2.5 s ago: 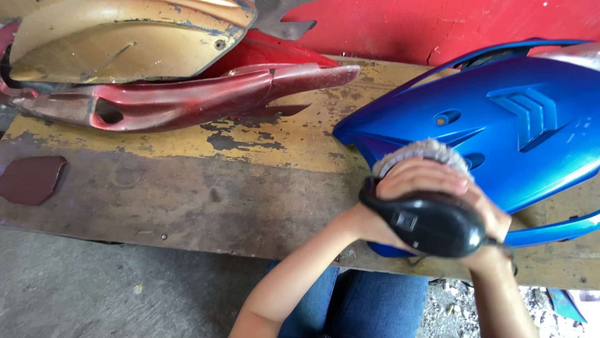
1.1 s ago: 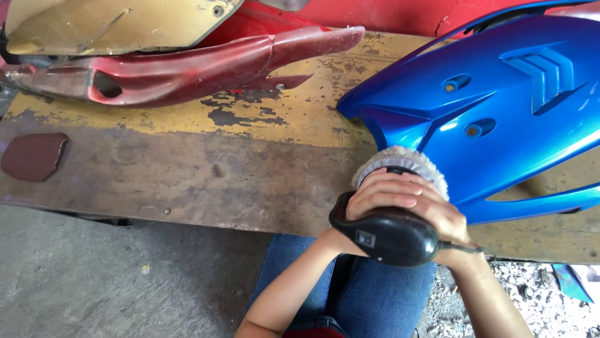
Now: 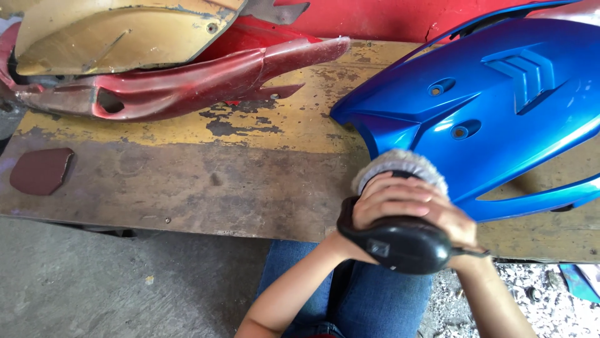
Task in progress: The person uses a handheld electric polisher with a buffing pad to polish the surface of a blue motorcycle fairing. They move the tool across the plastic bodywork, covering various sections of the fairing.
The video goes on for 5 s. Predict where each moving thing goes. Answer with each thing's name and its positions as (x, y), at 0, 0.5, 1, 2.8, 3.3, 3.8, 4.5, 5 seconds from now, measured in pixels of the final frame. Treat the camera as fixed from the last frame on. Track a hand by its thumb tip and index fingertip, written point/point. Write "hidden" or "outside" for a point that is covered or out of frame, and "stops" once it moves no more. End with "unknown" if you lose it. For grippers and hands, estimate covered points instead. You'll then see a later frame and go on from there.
black electric polisher with buffing pad: (401, 225) (421, 231) (439, 243) (527, 250) (536, 216) (527, 179) (520, 121) (509, 103)
left hand: (418, 250)/(423, 209) (436, 257)/(451, 216) (462, 268)/(482, 229) (519, 265)/(572, 238) (542, 242)/(599, 211) (528, 211)/(580, 146) (521, 162)/(553, 85) (517, 140)/(545, 60)
right hand: (404, 227)/(405, 213) (424, 231)/(430, 217) (477, 237)/(459, 218) (561, 238)/(521, 215) (578, 192)/(574, 177) (525, 179)/(561, 149) (504, 153)/(547, 100) (499, 142)/(553, 79)

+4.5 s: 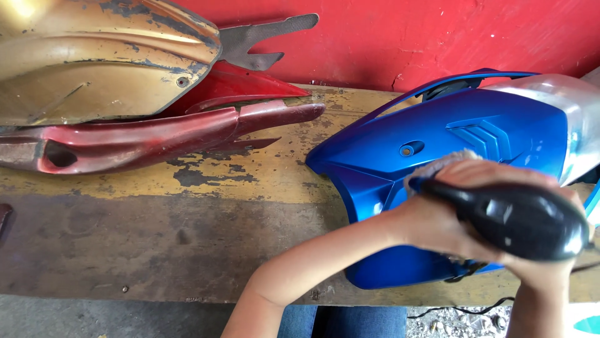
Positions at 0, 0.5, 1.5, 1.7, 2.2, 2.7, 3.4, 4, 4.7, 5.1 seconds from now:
black electric polisher with buffing pad: (502, 212) (491, 194) (438, 171) (424, 154) (505, 174) (529, 212) (570, 232) (578, 253) (561, 249) (580, 264)
left hand: (507, 262)/(534, 190) (503, 239)/(525, 165) (453, 209)/(452, 139) (442, 192)/(441, 122) (516, 221)/(533, 142) (536, 255)/(571, 180) outside (595, 314)/outside (590, 309)/outside (599, 324)/outside
right hand: (487, 240)/(522, 184) (483, 231)/(527, 167) (421, 196)/(455, 143) (408, 177)/(439, 132) (479, 205)/(522, 156) (497, 245)/(535, 186) (532, 258)/(559, 212) (533, 272)/(560, 239) (518, 256)/(539, 231) (538, 283)/(566, 245)

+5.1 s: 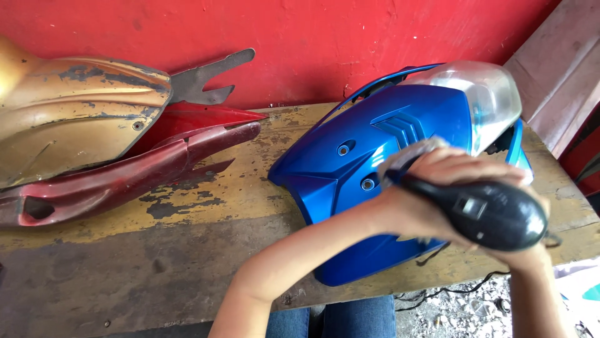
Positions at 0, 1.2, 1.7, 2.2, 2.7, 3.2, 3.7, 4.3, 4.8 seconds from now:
black electric polisher with buffing pad: (473, 204) (511, 144) (502, 134) (480, 126) (449, 119) (428, 106) (423, 100) (473, 98) (517, 94)
left hand: (483, 249)/(522, 174) (517, 187)/(541, 136) (496, 179)/(510, 149) (477, 168)/(508, 105) (452, 157)/(471, 92) (429, 143)/(440, 107) (431, 133)/(443, 98) (483, 130)/(506, 70) (520, 134)/(538, 102)
right hand: (459, 230)/(473, 192) (481, 173)/(507, 130) (462, 158)/(481, 114) (459, 160)/(473, 116) (433, 151)/(450, 113) (416, 135)/(426, 101) (413, 128)/(421, 93) (454, 127)/(463, 99) (523, 93)/(502, 78)

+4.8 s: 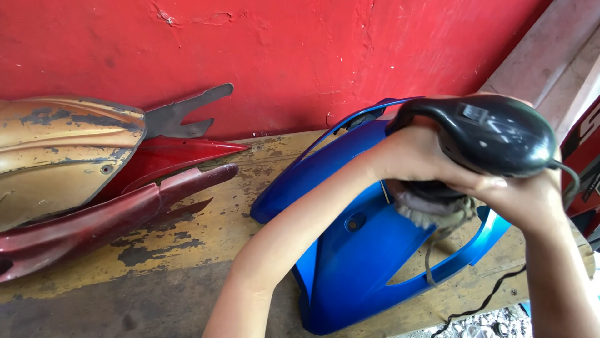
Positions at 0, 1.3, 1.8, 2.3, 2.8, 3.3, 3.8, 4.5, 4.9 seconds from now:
black electric polisher with buffing pad: (478, 146) (519, 192) (493, 219) (462, 229) (444, 227) (428, 240) (402, 259) (402, 285) (397, 292)
left hand: (485, 188)/(497, 155) (520, 243)/(526, 205) (502, 276)/(551, 206) (474, 279)/(502, 217) (444, 278)/(470, 218) (444, 296)/(456, 232) (413, 315)/(430, 251) (400, 333)/(419, 278) outside/(418, 285)
right hand: (483, 147)/(463, 128) (481, 218)/(502, 167) (459, 239)/(470, 205) (436, 240)/(446, 214) (486, 274)/(500, 234) (445, 268)/(455, 247) (405, 255)/(415, 240) (412, 259)/(421, 248) (415, 263)/(416, 235)

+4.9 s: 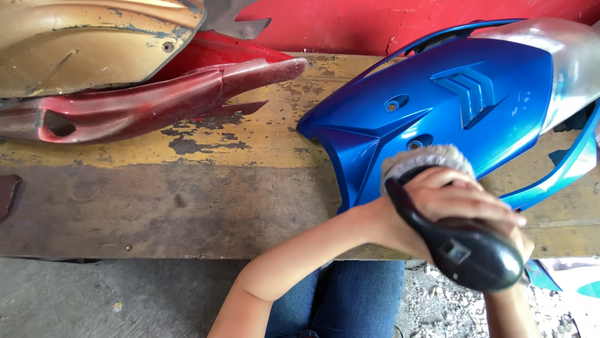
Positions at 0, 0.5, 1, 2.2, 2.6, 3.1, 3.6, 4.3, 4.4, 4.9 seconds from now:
black electric polisher with buffing pad: (455, 233) (463, 250) (493, 240) (468, 201) (411, 198) (401, 200) (412, 227) (445, 253) (452, 247) (472, 246)
left hand: (468, 269)/(516, 220) (469, 286)/(525, 248) (439, 310)/(486, 218) (405, 245)/(404, 192) (417, 238)/(440, 168) (402, 241)/(430, 183) (417, 259)/(447, 207) (461, 283)/(496, 240) (473, 284)/(513, 238) (503, 287)/(554, 242)
right hand: (469, 215)/(480, 188) (490, 205)/(495, 175) (461, 254)/(521, 230) (429, 208)/(472, 183) (409, 187)/(424, 171) (398, 199)/(412, 179) (426, 215)/(429, 207) (449, 243)/(456, 231) (454, 235)/(463, 226) (467, 231)/(472, 221)

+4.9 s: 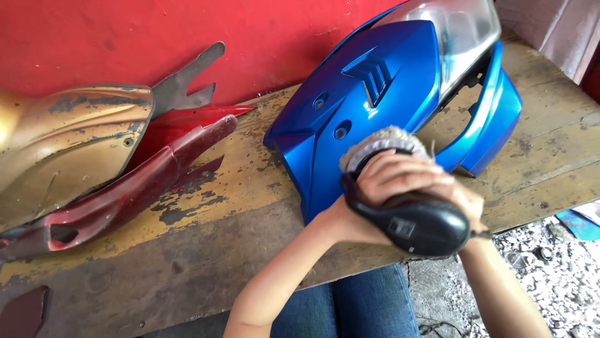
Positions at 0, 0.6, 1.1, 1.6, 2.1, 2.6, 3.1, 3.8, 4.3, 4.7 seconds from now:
black electric polisher with buffing pad: (410, 205) (443, 185) (463, 181) (486, 179) (506, 180) (516, 179) (535, 159) (578, 136) outside outside
left hand: (425, 233)/(439, 178) (463, 224)/(487, 166) (486, 222)/(518, 157) (508, 221)/(553, 152) (525, 222)/(578, 151) (534, 223)/(596, 149) (549, 208)/outside (575, 184)/outside outside outside
right hand: (420, 192)/(420, 181) (453, 177)/(451, 167) (466, 171)/(471, 165) (490, 162)/(491, 156) (501, 176)/(513, 166) (512, 166)/(521, 154) (523, 137)/(532, 119) (553, 113)/(575, 80) (584, 127)/outside (569, 124)/outside

